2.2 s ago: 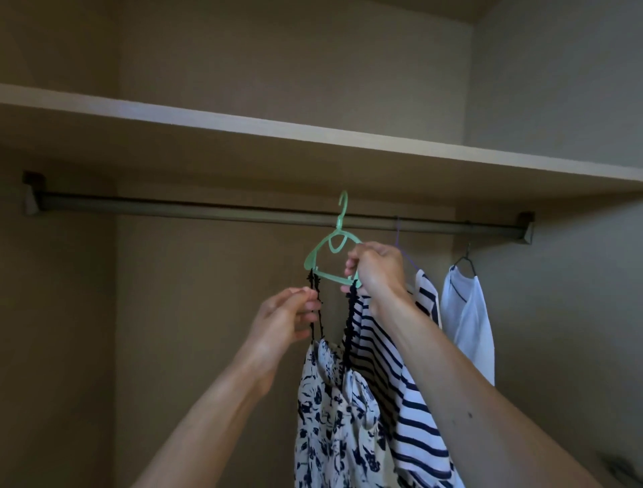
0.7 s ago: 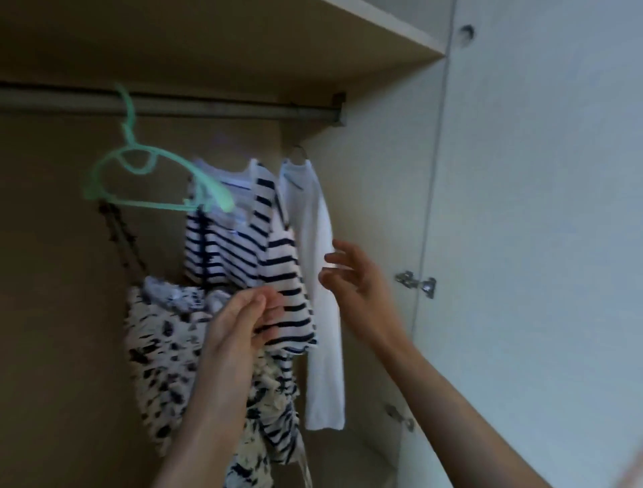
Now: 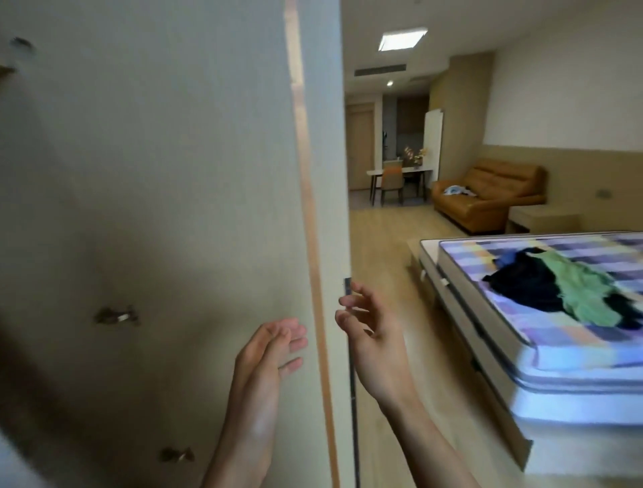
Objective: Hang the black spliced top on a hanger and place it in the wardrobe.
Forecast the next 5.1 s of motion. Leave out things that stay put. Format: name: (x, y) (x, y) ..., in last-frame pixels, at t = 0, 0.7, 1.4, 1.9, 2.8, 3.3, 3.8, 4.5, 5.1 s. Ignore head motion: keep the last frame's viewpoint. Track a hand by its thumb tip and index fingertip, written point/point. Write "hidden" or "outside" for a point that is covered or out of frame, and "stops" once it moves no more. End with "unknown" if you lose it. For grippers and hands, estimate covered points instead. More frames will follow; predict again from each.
left hand: (286, 331)/(301, 328) (459, 255)/(469, 254) (434, 203)/(439, 204) (430, 186)/(434, 187) (393, 174)/(396, 175) (386, 168)/(388, 169) (387, 163)/(389, 163) (396, 157)/(397, 158) (408, 155)/(410, 156)
right hand: (340, 314)/(345, 287) (493, 248)/(496, 231) (460, 204)/(462, 197) (448, 189)/(449, 184) (405, 179)/(406, 176) (396, 171)/(397, 169) (396, 165)/(397, 163) (406, 160)/(407, 159) (416, 158)/(417, 157)

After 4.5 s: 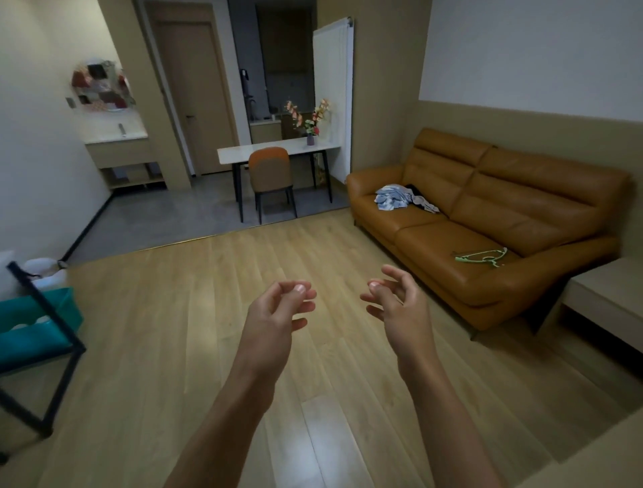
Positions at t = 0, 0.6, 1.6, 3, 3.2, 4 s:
black top with beige knit collar and sleeves: (417, 197) (417, 197) (417, 197) (417, 197) (417, 197) (420, 179)
left hand: (295, 284)/(311, 284) (336, 172)/(343, 174) (390, 137)/(394, 138) (424, 161)/(425, 160) (425, 178)/(423, 184) (433, 176)/(434, 178)
right hand: (376, 279)/(382, 263) (369, 182)/(374, 177) (406, 152)/(408, 150) (430, 157)/(432, 158) (433, 167)/(434, 167) (438, 175)/(440, 176)

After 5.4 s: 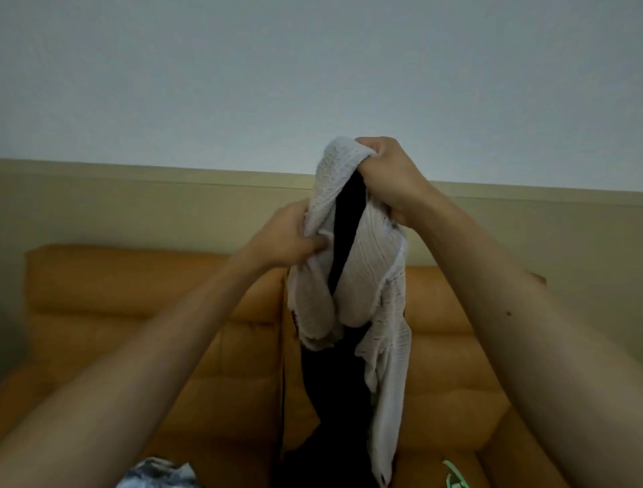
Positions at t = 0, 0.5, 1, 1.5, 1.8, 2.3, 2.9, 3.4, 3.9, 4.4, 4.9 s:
black top with beige knit collar and sleeves: (347, 322) (370, 329) (355, 376) (381, 436) (390, 473) outside outside (393, 465) (373, 432) (369, 410) (351, 364)
dark teal wire hanger: hidden hidden hidden outside outside outside outside (505, 437) (463, 328) (473, 253) (396, 303)
left hand: (334, 239)/(326, 222) (297, 167)/(309, 175) (298, 264)/(295, 267) (375, 372)/(369, 385) (397, 421)/(392, 436) (428, 470)/outside (416, 460)/(417, 476) (391, 413)/(385, 433) (369, 339)/(369, 358) (374, 270)/(370, 293) (350, 206)/(341, 232)
right hand: (345, 152)/(353, 170) (475, 201)/(455, 189) (448, 273)/(436, 277) (446, 392)/(454, 382) outside outside outside (498, 449)/(507, 470) (510, 324)/(497, 355) (500, 280)/(495, 297) (428, 314)/(423, 342)

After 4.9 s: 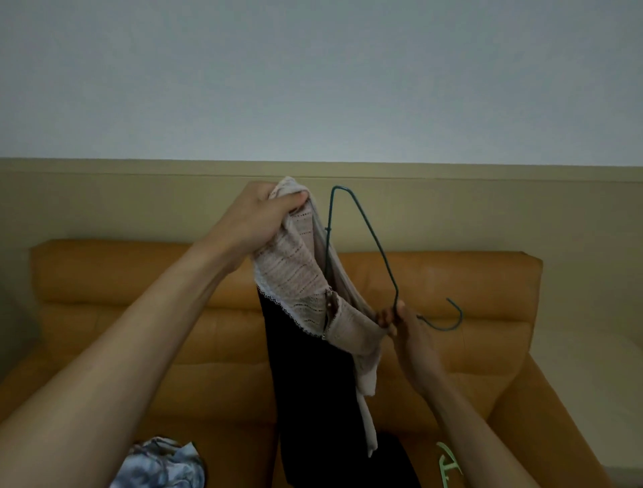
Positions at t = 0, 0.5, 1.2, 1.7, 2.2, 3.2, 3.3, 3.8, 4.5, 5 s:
black top with beige knit collar and sleeves: (320, 347) (309, 343) (329, 384) (340, 366) (340, 369) (324, 384) (315, 373) (269, 396) outside hidden
dark teal wire hanger: (362, 287) (374, 283) (353, 280) (353, 223) (373, 216) (346, 215) (337, 204) (287, 209) (446, 308) hidden
left hand: (303, 189)/(299, 216) (281, 184)/(280, 211) (315, 240)/(282, 259) (273, 218)/(260, 243) (243, 237)/(228, 266) (243, 217)/(215, 243) (220, 204)/(199, 234) (177, 197)/(170, 228) (321, 240)/(337, 243) unknown
right hand: (396, 297)/(390, 325) (408, 292)/(402, 322) (356, 266)/(387, 278) (419, 247)/(413, 194) (435, 218)/(439, 235) (408, 225)/(414, 233) (424, 229)/(421, 224) (424, 253)/(414, 254) outside unknown

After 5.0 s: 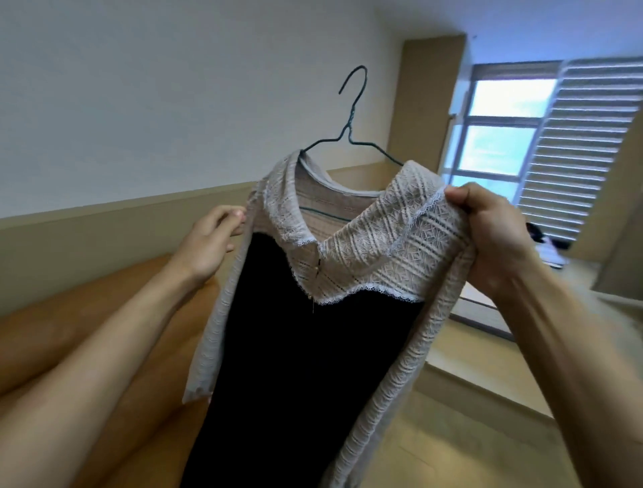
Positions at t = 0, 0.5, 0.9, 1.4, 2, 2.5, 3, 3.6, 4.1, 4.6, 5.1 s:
black top with beige knit collar and sleeves: (311, 337) (622, 387) outside outside outside outside outside outside outside outside (616, 185)
dark teal wire hanger: (345, 166) (624, 218) outside outside outside outside outside outside outside outside (623, 169)
left hand: (236, 213)/(249, 214) (503, 242)/(523, 256) (599, 243)/(618, 259) outside outside outside outside outside outside (626, 179)/(626, 181) (605, 173)/(607, 175)
right hand: (440, 193)/(427, 195) outside outside outside outside outside outside outside outside outside (626, 176)/(624, 176)

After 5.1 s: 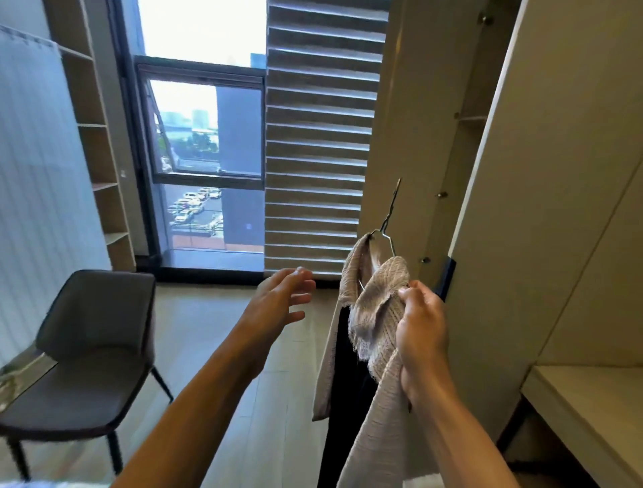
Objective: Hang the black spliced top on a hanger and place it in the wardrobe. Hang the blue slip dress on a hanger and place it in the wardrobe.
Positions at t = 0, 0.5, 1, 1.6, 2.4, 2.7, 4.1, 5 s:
black top with beige knit collar and sleeves: (364, 372) (354, 259) (364, 218) (408, 189) (464, 164) (479, 167) (471, 177) hidden
dark teal wire hanger: (383, 239) (366, 190) (375, 171) (418, 155) (477, 138) (495, 137) (487, 150) hidden
left hand: (298, 268)/(312, 272) (336, 209)/(342, 213) (362, 189)/(367, 193) (408, 170)/(414, 176) (476, 154)/(479, 157) (483, 154)/(486, 156) (475, 181)/(479, 183) (380, 198)/(381, 206)
right hand: (405, 289)/(395, 301) (376, 215)/(369, 216) (386, 189)/(382, 195) (429, 169)/(431, 175) (497, 147)/(493, 147) (513, 144)/(514, 146) (485, 183)/(491, 182) (373, 208)/(374, 205)

